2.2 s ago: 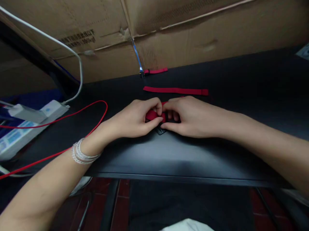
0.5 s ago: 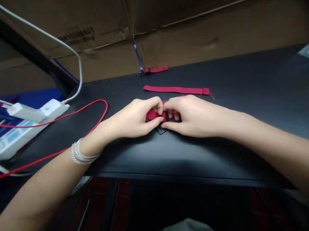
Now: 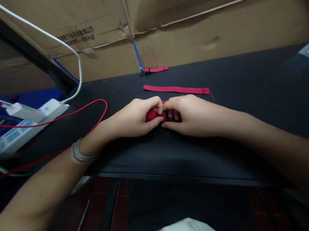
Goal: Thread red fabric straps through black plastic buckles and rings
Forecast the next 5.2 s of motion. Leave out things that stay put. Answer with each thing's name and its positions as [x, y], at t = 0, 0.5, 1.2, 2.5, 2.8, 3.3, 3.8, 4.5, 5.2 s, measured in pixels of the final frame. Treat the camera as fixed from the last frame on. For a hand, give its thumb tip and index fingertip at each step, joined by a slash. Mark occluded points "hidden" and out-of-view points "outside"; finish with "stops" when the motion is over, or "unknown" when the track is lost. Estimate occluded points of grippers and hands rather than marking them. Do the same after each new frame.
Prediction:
red fabric strap: [154, 114] [155, 114] [155, 114] [155, 114] [155, 114] [154, 113] [155, 109] [158, 102] [158, 97]
black plastic slider buckle: [167, 116] [167, 116] [167, 116] [167, 116] [167, 115] [166, 114] [168, 103] [167, 98] [172, 92]
left hand: [160, 119]/[159, 116] [161, 119]/[159, 116] [161, 119]/[159, 116] [161, 120]/[159, 117] [161, 119]/[159, 116] [161, 117]/[161, 114] [160, 112]/[164, 103] [161, 105]/[157, 102] [156, 101]/[158, 88]
right hand: [164, 124]/[165, 121] [164, 125]/[167, 122] [164, 123]/[166, 121] [164, 125]/[165, 122] [164, 125]/[166, 123] [164, 119]/[169, 119] [164, 108]/[167, 108] [163, 103]/[163, 101] [168, 97]/[170, 98]

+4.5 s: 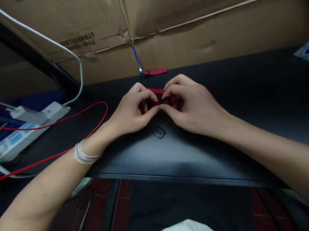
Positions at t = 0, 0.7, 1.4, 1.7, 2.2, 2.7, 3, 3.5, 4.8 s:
red fabric strap: [157, 104] [157, 100] [156, 99] [156, 100] [157, 101] [159, 100] [160, 100] [161, 97] [164, 100]
black plastic slider buckle: [166, 100] [171, 95] [164, 101] [161, 104] [160, 102] [162, 100] [163, 99] stops
left hand: [160, 108]/[156, 105] [155, 103]/[156, 91] [159, 97]/[155, 97] [163, 102]/[157, 96] [166, 106]/[156, 100] [163, 105]/[163, 100] [163, 108]/[165, 99] [161, 106]/[165, 90] [159, 106]/[166, 102]
right hand: [161, 105]/[162, 103] [167, 100]/[169, 100] [161, 113]/[158, 97] [163, 113]/[157, 102] [161, 112]/[154, 102] [158, 111]/[155, 96] [159, 111]/[155, 98] [158, 107]/[157, 89] [159, 108]/[161, 92]

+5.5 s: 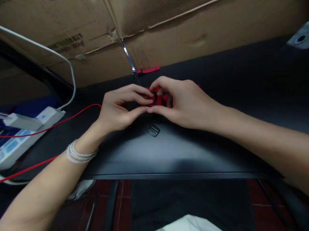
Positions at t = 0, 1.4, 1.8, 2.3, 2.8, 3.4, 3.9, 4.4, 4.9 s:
red fabric strap: [158, 100] [149, 104] [149, 105] [149, 108] [157, 96] [152, 103] [157, 100] [153, 104] [156, 104]
black plastic slider buckle: [155, 99] [153, 103] [153, 103] [154, 106] [147, 102] [153, 104] [164, 97] [159, 101] [164, 100]
left hand: [153, 111]/[154, 107] [154, 111]/[154, 97] [155, 113]/[156, 98] [157, 115]/[155, 100] [150, 108]/[148, 97] [156, 112]/[154, 97] [152, 111]/[152, 104] [150, 110]/[152, 107] [151, 110]/[153, 107]
right hand: [149, 110]/[149, 96] [160, 103]/[150, 95] [161, 104]/[151, 94] [159, 107]/[151, 94] [174, 89]/[165, 78] [159, 100]/[160, 101] [174, 97]/[174, 94] [160, 108]/[156, 100] [163, 102]/[160, 98]

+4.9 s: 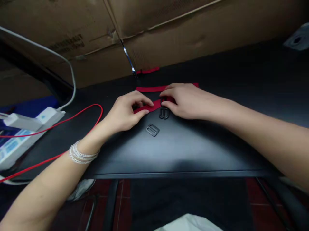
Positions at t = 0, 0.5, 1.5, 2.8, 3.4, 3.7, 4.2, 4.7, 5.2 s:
red fabric strap: [156, 105] [158, 95] [156, 89] [155, 99] [157, 107] stops
black plastic ring buckle: hidden [143, 108] [143, 108] [143, 108] [143, 108] [143, 108] [141, 107] [140, 103] [142, 102]
left hand: [151, 111]/[153, 107] [145, 102]/[149, 101] [145, 97]/[142, 89] [154, 104]/[151, 97] [152, 113]/[151, 106] [149, 113]/[149, 106] [145, 112]/[147, 103] [143, 107]/[144, 102] [143, 105]/[143, 98]
right hand: [163, 102]/[159, 98] [170, 100]/[161, 89] [171, 91]/[165, 93] [163, 98]/[160, 94] [160, 108]/[168, 112] [159, 110]/[165, 112] [160, 111]/[165, 112] [160, 113]/[165, 113] [160, 114]/[165, 112]

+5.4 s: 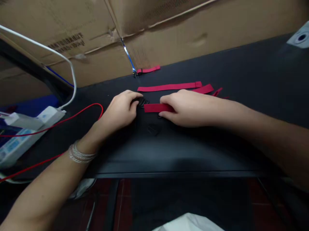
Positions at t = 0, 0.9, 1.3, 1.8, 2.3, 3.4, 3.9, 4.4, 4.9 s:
red fabric strap: [158, 108] [158, 107] [156, 107] [159, 98] [159, 100] [159, 102] stops
black plastic ring buckle: [143, 102] [146, 101] [146, 103] [145, 102] [147, 103] [148, 102] [149, 103] stops
left hand: [138, 102]/[143, 97] [144, 102]/[144, 98] [148, 107]/[150, 106] [151, 107]/[148, 100] [151, 108]/[149, 101] [152, 107]/[153, 99] [153, 107]/[153, 100] [153, 108]/[153, 103] [154, 109]/[153, 104]
right hand: [160, 114]/[165, 112] [160, 110]/[166, 113] [161, 107]/[164, 111] [166, 101]/[168, 105] [166, 103]/[168, 107] [167, 106]/[165, 108] stops

